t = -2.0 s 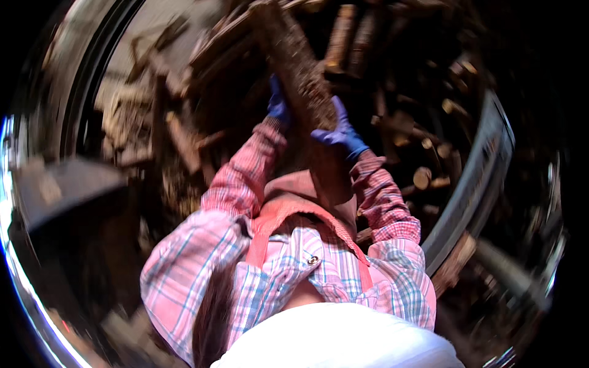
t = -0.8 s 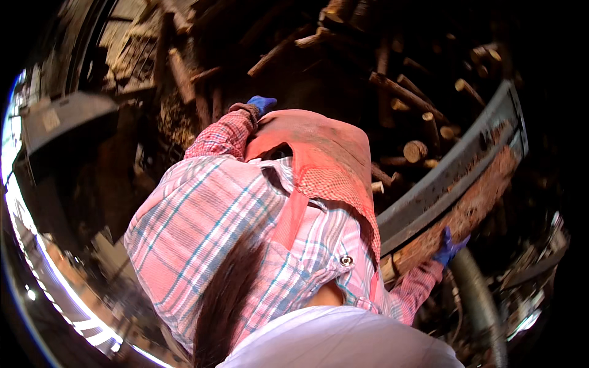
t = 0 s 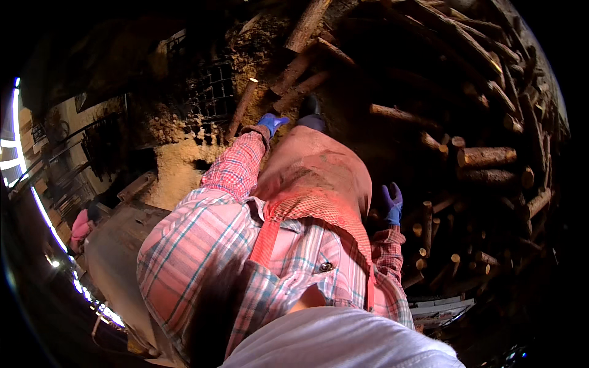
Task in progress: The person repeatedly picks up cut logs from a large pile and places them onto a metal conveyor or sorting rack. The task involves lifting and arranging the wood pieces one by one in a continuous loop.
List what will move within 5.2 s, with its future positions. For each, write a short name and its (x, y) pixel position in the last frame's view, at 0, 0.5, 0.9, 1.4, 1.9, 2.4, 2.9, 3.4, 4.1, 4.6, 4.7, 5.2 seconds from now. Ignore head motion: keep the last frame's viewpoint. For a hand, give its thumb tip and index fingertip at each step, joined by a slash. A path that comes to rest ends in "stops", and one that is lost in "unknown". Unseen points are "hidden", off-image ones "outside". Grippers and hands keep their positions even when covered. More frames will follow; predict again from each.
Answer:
thick pale log: (309, 22) (309, 22) (305, 32) (327, 17) (376, 52) (419, 285) (388, 347) (378, 322) (395, 329) stops
left hand: (291, 120)/(281, 123) (298, 58)/(275, 46) (301, 45)/(297, 44) (324, 26)/(319, 28) (353, 93)/(345, 90) (372, 245)/(386, 224) (395, 232)/(405, 213) (374, 186)/(364, 177) (375, 138)/(363, 134) (385, 143)/(380, 145) (391, 150)/(385, 152) (417, 148)/(409, 151)
right hand: (383, 188)/(392, 182) (374, 190)/(380, 189) (382, 153)/(388, 154) (339, 41)/(339, 40) (363, 91)/(344, 83) (402, 252)/(407, 230) (393, 344)/(397, 339) (382, 315)/(386, 326) (422, 221)/(428, 218) (449, 132)/(453, 135) (453, 118)/(459, 121) (449, 118)/(447, 118)

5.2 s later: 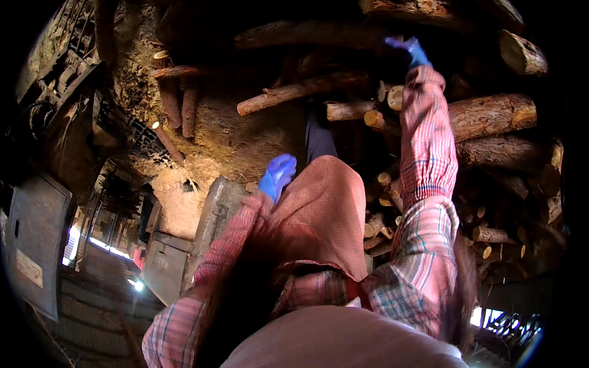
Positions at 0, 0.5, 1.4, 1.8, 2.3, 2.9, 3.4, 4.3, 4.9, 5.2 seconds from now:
long reddish-brown log: (318, 35) (249, 120) (328, 329) (339, 310) hidden hidden hidden hidden hidden hidden
long log with branch stubs: outside outside outside outside outside outside outside (202, 191) (293, 353) (327, 319)
left hand: (291, 161)/(292, 156) (245, 150)/(264, 155) (316, 302)/(326, 289) (300, 284)/(309, 268) (241, 244)/(236, 220) (173, 121)/(175, 127) (193, 152)/(195, 150) (192, 254)/(203, 236) (291, 308)/(302, 298) (295, 297)/(306, 286)
right hand: (385, 43)/(388, 40) (271, 173)/(267, 161) (333, 326)/(343, 325) (329, 302)/(340, 306) (254, 270)/(262, 265) (361, 74)/(364, 74) outside (210, 189)/(200, 174) (328, 340)/(341, 338) (340, 295)/(353, 302)

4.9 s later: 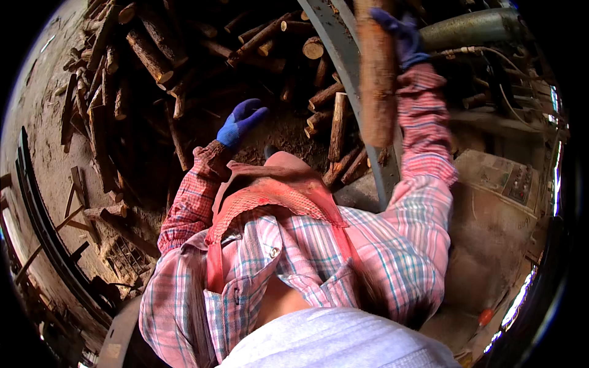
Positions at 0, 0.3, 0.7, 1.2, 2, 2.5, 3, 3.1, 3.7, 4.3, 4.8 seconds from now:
long log with branch stubs: (377, 69) (370, 51) (359, 37) (385, 141) (385, 141) (385, 141) (385, 141) (385, 141) hidden hidden hidden
knotty log with a splintered end: (179, 106) (179, 106) (179, 106) (179, 106) (180, 103) (183, 113) (251, 25) (285, 15) (286, 27) (347, 33) (364, 64)
slender orange-brown log: (178, 143) (178, 143) (178, 143) (178, 143) (176, 132) (153, 142) (156, 128) (155, 130) (184, 117) (230, 28) (328, 12)
left hand: (263, 111)/(261, 102) (250, 110)/(241, 102) (227, 133)/(216, 134) (203, 176)/(201, 177) (195, 149)/(190, 154) (172, 161)/(177, 165) (163, 155)/(167, 156) (160, 154)/(165, 156) (188, 127)/(194, 131) (224, 55)/(224, 58) (320, 44)/(314, 19)
right hand: (373, 21)/(373, 4) (364, 54)/(382, 34) (369, 54)/(387, 39) (257, 118)/(258, 109) (181, 99)/(184, 101) (200, 125)/(203, 131) (240, 58)/(235, 56) (257, 27)/(254, 27) (324, 59)/(323, 28) (357, 55)/(368, 48) (374, 104)/(388, 91)

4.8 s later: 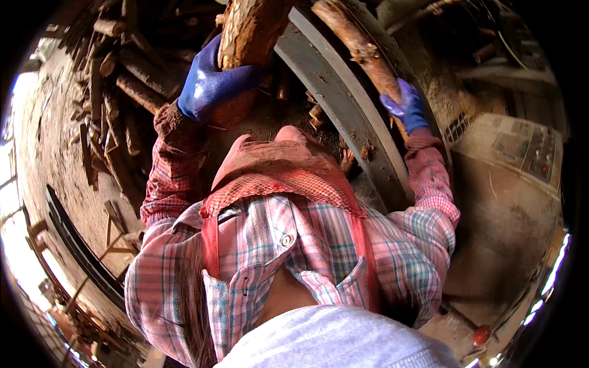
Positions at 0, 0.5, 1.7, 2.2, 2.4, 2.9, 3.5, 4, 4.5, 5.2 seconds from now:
knotty log with a splintered end: (364, 53) (384, 97) hidden hidden hidden hidden hidden hidden hidden hidden
slender orange-brown log: (248, 41) (360, 70) outside (275, 9) (275, 9) (275, 9) (275, 9) (275, 9) hidden hidden
smooth slender brown log: hidden hidden hidden hidden hidden (203, 130) (210, 117) (217, 23) outside (385, 106)
left hand: (262, 75)/(259, 40) (321, 116)/(314, 106) (212, 154)/(199, 152) (212, 138)/(210, 144) (208, 130)/(208, 136) (211, 117)/(201, 122) (187, 121)/(197, 123) (223, 72)/(221, 63) (215, 113)/(219, 114) (201, 118)/(203, 117)
right hand: (381, 97)/(397, 79) (378, 108)/(388, 97) (319, 23)/(334, 6) (254, 30)/(252, 8) (262, 26)/(256, 9) (282, 19)/outside (253, 35)/(247, 10) (216, 19)/(227, 5) (305, 10)/outside (233, 7)/outside

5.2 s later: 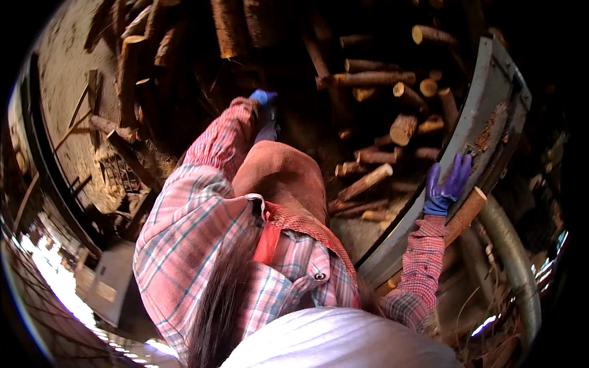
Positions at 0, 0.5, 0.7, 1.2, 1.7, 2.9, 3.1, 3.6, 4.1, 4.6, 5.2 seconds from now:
long brown barked log: hidden hidden hidden hidden hidden (321, 126) (397, 162) (435, 217) (432, 246) stops
stout orange-brown log: hidden (312, 15) (312, 15) (312, 15) (312, 15) (312, 15) (312, 15) (312, 15) (312, 15) (312, 15) (294, 35)
left hand: (273, 104)/(274, 102) outside outside (302, 32)/(312, 22) (276, 93)/(270, 92) (328, 99)/(328, 91) (419, 148)/(418, 126) (398, 180)/(400, 166) (293, 110)/(289, 110) (233, 153)/(232, 155) (247, 100)/(250, 102)
right hand: (440, 163)/(459, 154) (438, 188)/(460, 181) (444, 200)/(465, 199) (439, 166)/(461, 157) (302, 80)/(318, 71) (309, 156)/(330, 126) (353, 164)/(401, 148) (411, 229)/(438, 228) (368, 154)/(385, 137) (307, 37)/(327, 23) (310, 59)/(296, 66)

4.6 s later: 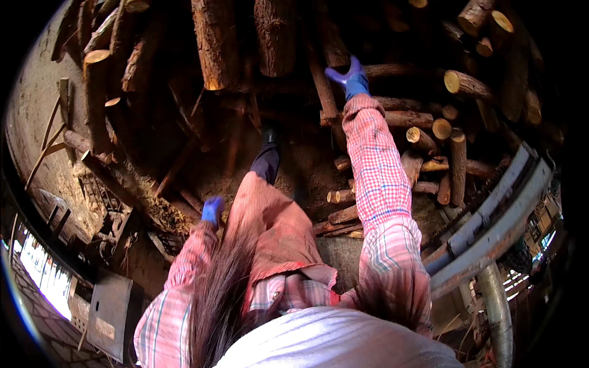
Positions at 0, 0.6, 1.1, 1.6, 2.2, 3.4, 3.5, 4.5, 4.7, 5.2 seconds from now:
stout orange-brown log: (333, 41) (321, 98) (408, 318) (433, 287) (401, 328) (401, 328) (401, 328) hidden hidden hidden
thin reddish log: (322, 85) (322, 85) (322, 85) (322, 85) (317, 72) (459, 240) (477, 243) (465, 272) (463, 282) (463, 282)
slightly curved thin dark log: (391, 70) (391, 70) (391, 70) (391, 70) (391, 70) (391, 70) (391, 70) (391, 70) (391, 70) (387, 53)
left hand: (224, 203)/(222, 205) (243, 162)/(246, 163) (452, 287)/(462, 265) (360, 240)/(358, 228) (221, 183)/(223, 187) (377, 254)/(400, 239) (391, 263)/(410, 247) (255, 197)/(246, 181) (272, 174)/(259, 161) (350, 67)/(342, 39)
right hand: (325, 73)/(352, 56) (336, 135)/(312, 132) (377, 310)/(414, 293) (401, 291)/(426, 290) (316, 124)/(334, 110) (395, 304)/(401, 281) (390, 302)/(405, 274) (426, 292)/(447, 298) (426, 275)/(454, 273) (419, 265)/(440, 261)

